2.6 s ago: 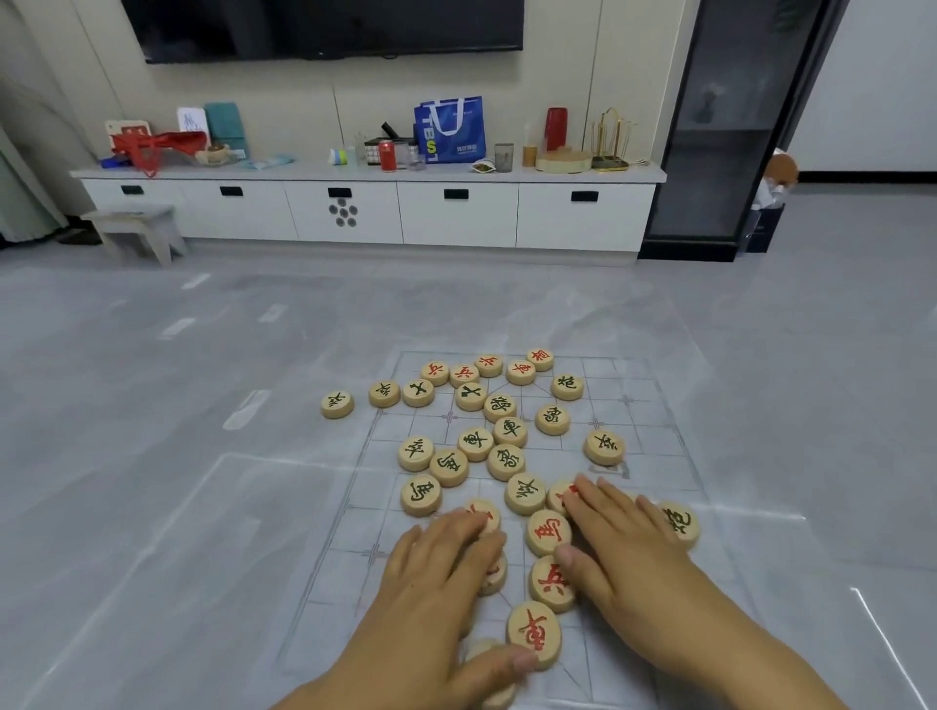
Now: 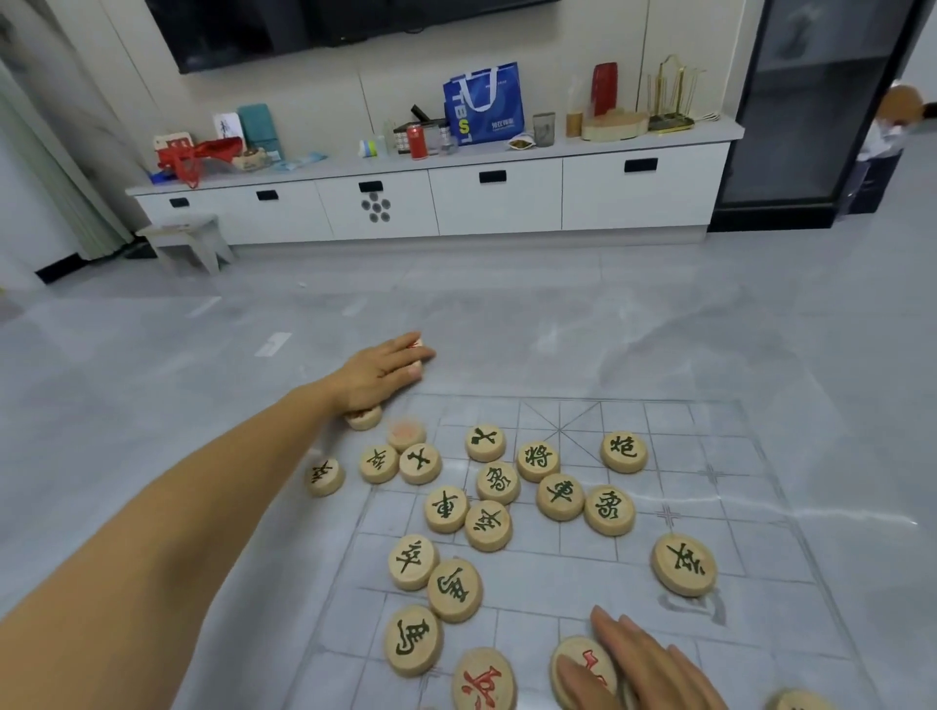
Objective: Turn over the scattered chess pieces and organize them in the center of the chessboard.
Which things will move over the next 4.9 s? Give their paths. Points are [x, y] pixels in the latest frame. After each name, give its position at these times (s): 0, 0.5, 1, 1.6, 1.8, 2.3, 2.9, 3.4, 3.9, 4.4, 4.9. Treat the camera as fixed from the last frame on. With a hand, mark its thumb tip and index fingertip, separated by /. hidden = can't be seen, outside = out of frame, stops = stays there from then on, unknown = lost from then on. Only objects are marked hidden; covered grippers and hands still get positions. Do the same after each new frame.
red general piece 帥: hidden hidden hidden hidden outside [667, 671] stops
red advisor piece 仕: [583, 669] [581, 676] outside outside [585, 685] [582, 634] stops
red elephant piece 相: hidden hidden [310, 613] [367, 641] [379, 629] [390, 596] stops
red chariot piece 車: hidden hidden hidden [381, 678] [396, 667] stops
red soldier piece 兵: [407, 433] [407, 433] [407, 433] [407, 433] [407, 433] [407, 433] [370, 403] hidden hidden hidden [337, 704]
black cannon piece 炮: outside outside outside outside outside outside outside outside [733, 684] [635, 593] [635, 593]
black soldier piece 卒: [322, 476] [322, 476] [322, 476] [322, 476] [322, 476] [322, 476] [322, 476] [322, 476] [322, 476] [322, 476] [391, 473]
black horse piece 馬: [413, 638] [413, 638] [413, 638] [413, 638] [413, 638] [413, 638] [413, 638] [413, 638] [463, 602] [589, 545] [589, 545]
left hand: [426, 369]/[440, 348] [251, 437]/[262, 418] outside/[353, 569] outside/[356, 618] outside/[379, 632] [371, 483]/[376, 431] [386, 407]/[385, 388] outside/[384, 640] [478, 606]/[461, 568] [529, 549]/[537, 520] [370, 488]/[384, 467]
right hand: [557, 647]/[526, 645] outside/[536, 653] outside/[572, 643] outside/[585, 591] outside/[530, 656] outside outside/[634, 536] [691, 588]/[670, 523] outside/[719, 646] [676, 613]/[653, 535] [669, 608]/[662, 545]

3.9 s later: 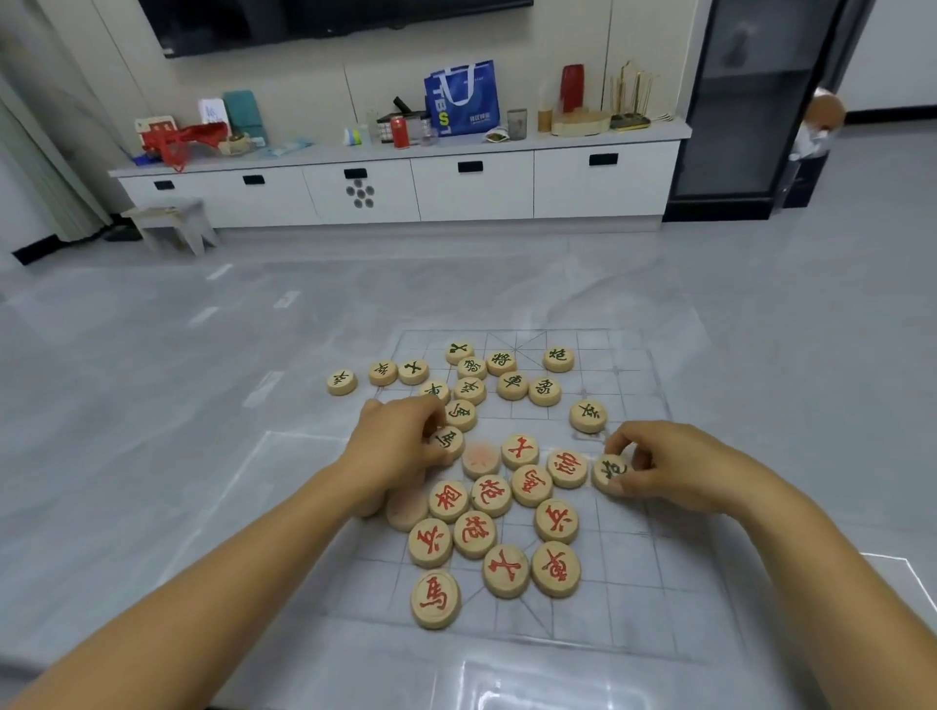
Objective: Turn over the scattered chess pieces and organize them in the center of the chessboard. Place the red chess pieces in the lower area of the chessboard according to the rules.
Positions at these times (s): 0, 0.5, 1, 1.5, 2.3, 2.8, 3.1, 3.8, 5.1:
red advisor piece 仕: [520, 451] [520, 451] [520, 451] [520, 451] [520, 451] [520, 451] [516, 454] [526, 432] [529, 416]
red advisor piece 仕: [505, 571] [505, 571] [505, 571] [505, 571] [505, 571] [505, 571] [505, 571] [540, 496] [552, 478]
red elephant piece 相: [397, 443] [397, 443] [397, 443] [397, 443] [397, 443] [397, 443] [397, 443] [423, 412] [428, 407]
red elephant piece 相: [448, 499] [448, 499] [448, 499] [448, 499] [448, 499] [448, 499] [445, 500] [462, 467] [468, 447]
red chariot piece 車: [555, 568] [555, 568] [555, 568] [555, 568] [555, 568] [555, 568] [555, 568] hidden [594, 503]
red chariot piece 車: [405, 472] [405, 472] [405, 472] [405, 472] [405, 472] [405, 472] [403, 471] [462, 429] [464, 418]
red horse piece 馬: [531, 485] [531, 485] [531, 485] [531, 485] [531, 485] [531, 485] [531, 478] [530, 462] [532, 443]
red horse piece 馬: [435, 599] [435, 599] [435, 599] [435, 599] [435, 599] [435, 599] [435, 599] [500, 510] [505, 492]
red cannon piece 炮: [490, 495] [490, 495] [490, 495] [490, 495] [490, 495] [490, 495] [490, 495] [492, 441] [497, 425]
red cannon piece 炮: [473, 533] [473, 533] [473, 533] [473, 533] [473, 533] [473, 533] [473, 533] [494, 473] [505, 455]
red soldier piece 兵: [480, 460] [480, 460] [480, 460] [480, 460] [480, 460] [480, 460] [480, 460] [483, 415] [487, 400]
red soldier piece 兵: [556, 520] [556, 520] [556, 520] [556, 520] [556, 520] [556, 520] hidden hidden [583, 463]
red soldier piece 兵: hidden hidden [367, 496] [367, 496] [367, 496] [367, 496] [362, 493] hidden [436, 435]
red soldier piece 兵: [407, 507] [407, 507] [407, 507] [407, 507] [407, 507] [407, 507] [406, 510] hidden [445, 473]
red soldier piece 兵: [430, 542] [430, 542] [430, 542] [430, 542] [430, 542] [430, 542] [430, 545] [460, 503] [471, 480]
black cannon piece 炮: [558, 359] [558, 359] [558, 359] [558, 359] [546, 329] stops
black cannon piece 炮: [611, 473] [557, 432] [557, 432] [557, 432] [507, 389] [494, 378] stops
black soldier piece 卒: [413, 418] [413, 418] [413, 418] [435, 414] [462, 382] [454, 377] stops
black soldier piece 卒: [341, 382] [341, 382] [393, 377] [438, 385] [460, 358] stops
black horse piece 馬: [447, 441] [528, 402] [528, 402] [528, 402] [523, 369] stops
black horse piece 馬: [460, 414] [460, 414] [460, 414] [460, 414] [504, 350] [513, 348] stops
black advisor piece 士: [413, 372] [413, 372] [413, 372] [413, 372] [453, 336] stops
black advisor piece 士: [460, 353] [460, 353] [460, 353] [460, 353] [440, 323] stops
black general piece 將: [501, 362] [501, 362] [501, 362] [501, 362] [496, 322] stops
black elephant piece 象: [471, 367] [471, 367] [471, 367] [471, 367] [467, 321] stops
black chariot piece 車: [435, 391] [435, 391] [435, 391] [435, 391] [485, 371] [479, 361] stops
black chariot piece 車: [512, 385] [512, 385] [512, 385] [512, 385] [516, 332] stops
black soldier piece 卒: [468, 391] [468, 391] [468, 391] [468, 391] [478, 341] stops
left hand: [456, 442]/[445, 421] [490, 406]/[496, 392] [378, 387]/[387, 375] [437, 421]/[426, 398] [480, 401]/[459, 327] [403, 474]/[411, 376] [445, 666]/[437, 486] [498, 528]/[435, 411] [464, 491]/[437, 424]
right hand: [600, 476]/[602, 451] [576, 428]/[568, 393] [574, 430]/[575, 403] [574, 434]/[576, 410] [507, 405]/[527, 336] [533, 364]/[540, 333] [509, 486]/[513, 429] [516, 522]/[562, 420] [594, 457]/[586, 435]

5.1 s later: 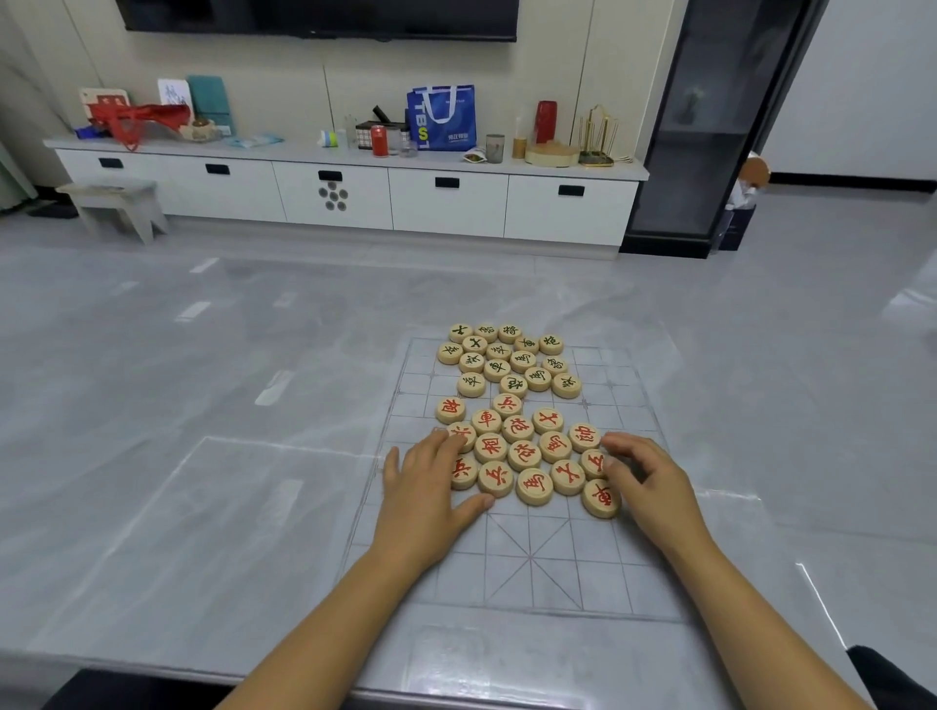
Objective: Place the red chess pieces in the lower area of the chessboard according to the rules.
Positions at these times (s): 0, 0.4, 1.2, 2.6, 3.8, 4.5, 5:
red general piece 帥: [584, 438] [584, 438] [584, 436] [536, 602] stops
red advisor piece 仕: [548, 422] [548, 422] [548, 422] [548, 422] [548, 417] [456, 531] [464, 591]
red advisor piece 仕: [568, 476] [568, 476] [568, 476] [568, 476] [584, 564] [584, 560] [605, 599]
red soldier piece 兵: [463, 471] [460, 471] [437, 464] [434, 462] hidden [428, 475] [428, 475]
left hand: [492, 486]/[464, 425] [471, 471]/[456, 436] [452, 473]/[438, 428] [446, 465]/[422, 436] [545, 397]/[531, 380] [478, 537]/[478, 475] [486, 616]/[466, 546]
right hand: [605, 457]/[596, 438] [600, 459]/[594, 437] [595, 433]/[604, 414] [525, 636]/[515, 554] [552, 560]/[587, 548] [571, 572]/[570, 515] [583, 614]/[588, 556]

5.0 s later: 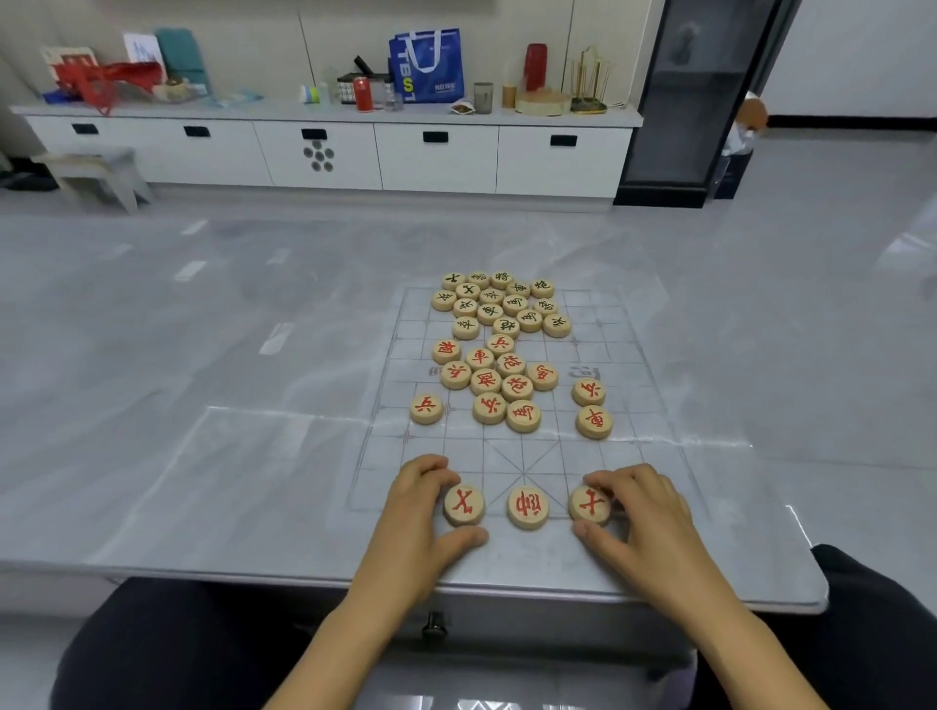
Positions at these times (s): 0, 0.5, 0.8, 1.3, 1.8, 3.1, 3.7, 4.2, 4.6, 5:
red horse piece 馬: [523, 416] [523, 416] [523, 416] [523, 416] [523, 416] [523, 416] [523, 416] [523, 416] [520, 414] [541, 422]
red soldier piece 兵: [489, 407] [489, 407] [489, 407] [489, 407] [489, 407] [489, 407] [489, 407] [489, 407] [475, 411] [467, 409]
left hand: [484, 521]/[465, 465] [476, 522]/[475, 471] [463, 527]/[456, 467] [481, 534]/[466, 478] [496, 524]/[474, 481] [488, 522]/[463, 466] [439, 434]/[442, 410] [494, 422]/[493, 385] [489, 411]/[471, 399] [475, 390]/[463, 378]
right hand: [570, 516]/[575, 468] [562, 520]/[568, 465] [567, 520]/[569, 478] [572, 529]/[567, 471] [572, 526]/[571, 487] [571, 534]/[563, 472] [583, 495]/[583, 470] [595, 453]/[591, 432] [533, 411]/[519, 387] [543, 412]/[532, 397]

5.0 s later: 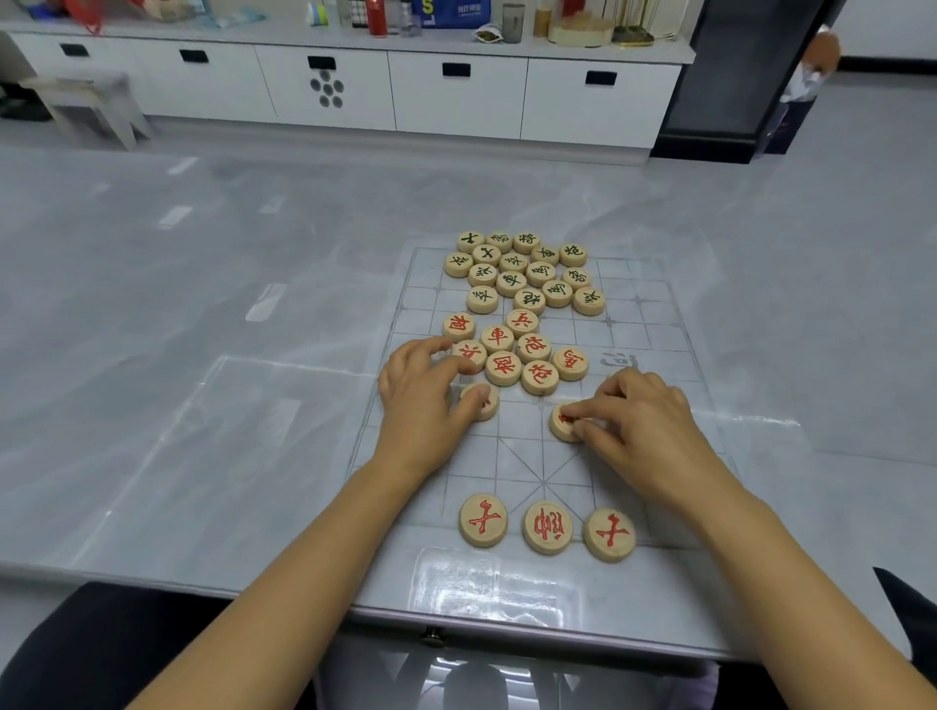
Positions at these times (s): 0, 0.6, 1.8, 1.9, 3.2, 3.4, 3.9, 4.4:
red elephant piece 相: [458, 326] [458, 326] [458, 326] [458, 326] [680, 511] [717, 493] [667, 548] [666, 545]
red elephant piece 相: [502, 367] [493, 357] [399, 365] [397, 364] [411, 510] [410, 511] [410, 517] [418, 517]
left hand: [491, 381]/[477, 363] [506, 352]/[488, 331] [412, 367]/[399, 341] [410, 368]/[399, 340] [426, 551]/[417, 462] [419, 541]/[423, 467] [418, 548]/[426, 480] [422, 544]/[425, 483]
right hand: [571, 411]/[558, 391] [705, 314]/[701, 296] [540, 299]/[531, 293] [473, 309]/[480, 313] [662, 545]/[653, 481] [695, 520]/[703, 474] [643, 576]/[650, 525] [645, 578]/[648, 526]

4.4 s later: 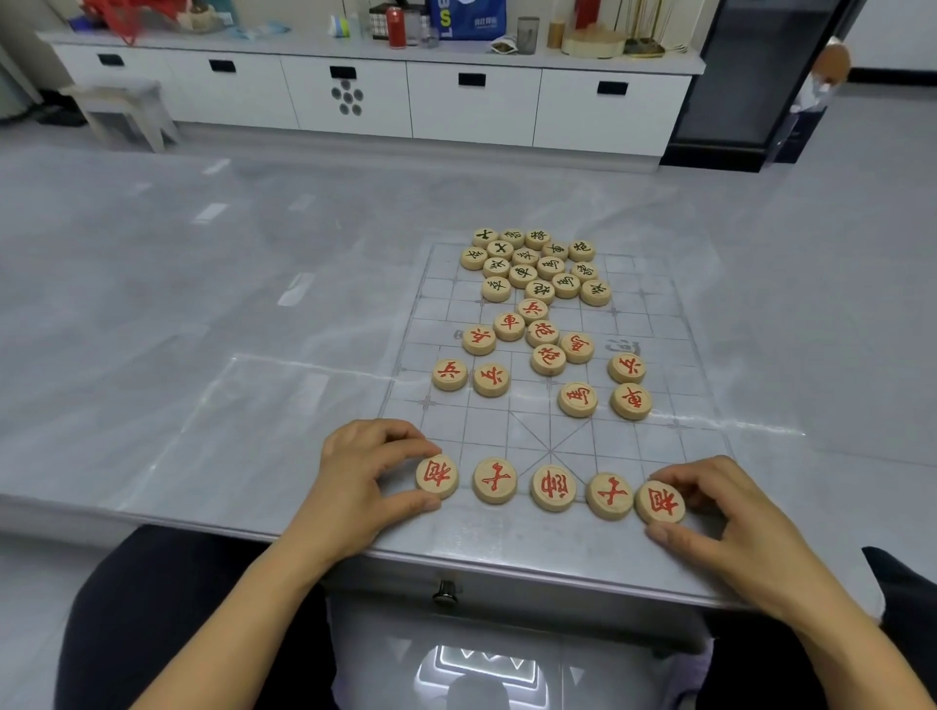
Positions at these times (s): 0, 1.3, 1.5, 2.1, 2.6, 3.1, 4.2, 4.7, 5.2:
left hand: [440, 496]/[442, 448] [456, 497]/[452, 448] [455, 497]/[451, 447] [454, 498]/[449, 447] [455, 500]/[449, 445] [449, 480]/[444, 440] [405, 421]/[403, 415] [398, 414]/[397, 408] [434, 340]/[438, 334]
right hand: [642, 534]/[645, 488] [641, 529]/[649, 485] [641, 526]/[649, 483] [642, 526]/[649, 482] [641, 526]/[649, 479] [645, 530]/[648, 476] [687, 464]/[667, 461] [700, 448]/[677, 447] [671, 348]/[660, 347]

